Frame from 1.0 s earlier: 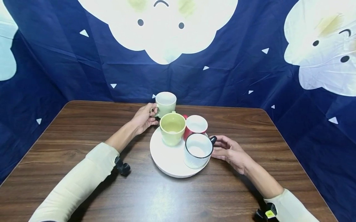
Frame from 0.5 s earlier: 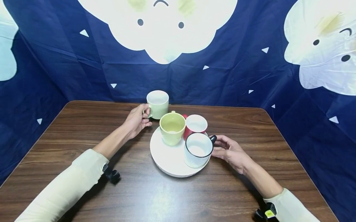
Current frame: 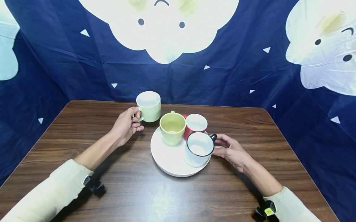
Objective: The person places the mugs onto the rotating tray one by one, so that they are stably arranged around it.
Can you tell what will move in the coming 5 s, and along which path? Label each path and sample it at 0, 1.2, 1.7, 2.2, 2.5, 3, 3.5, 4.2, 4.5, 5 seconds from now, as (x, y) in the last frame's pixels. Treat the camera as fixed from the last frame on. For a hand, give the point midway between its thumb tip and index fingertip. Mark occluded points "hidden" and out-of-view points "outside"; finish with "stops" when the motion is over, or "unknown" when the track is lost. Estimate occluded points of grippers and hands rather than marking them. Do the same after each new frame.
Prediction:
pale green ribbed mug: (149, 106) (135, 122) (131, 131) (133, 141) (136, 144) (147, 147) (152, 152) (168, 156) (174, 157) (180, 155)
left hand: (133, 112) (115, 130) (108, 141) (107, 154) (108, 158) (119, 161) (123, 166) (140, 170) (146, 170) (156, 168)
right hand: (206, 146) (205, 141) (205, 139) (205, 138) (204, 137) (205, 138) (207, 143) (206, 146) (206, 145) (205, 143)

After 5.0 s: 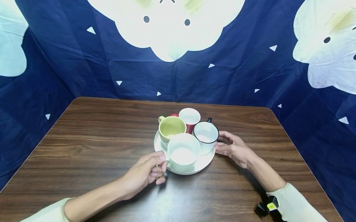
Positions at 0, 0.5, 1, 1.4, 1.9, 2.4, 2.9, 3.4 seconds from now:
pale green ribbed mug: (184, 153) (187, 153) (190, 153) stops
left hand: (160, 165) (165, 163) (170, 165) (170, 166) (170, 163) (169, 161) (168, 160) (162, 156)

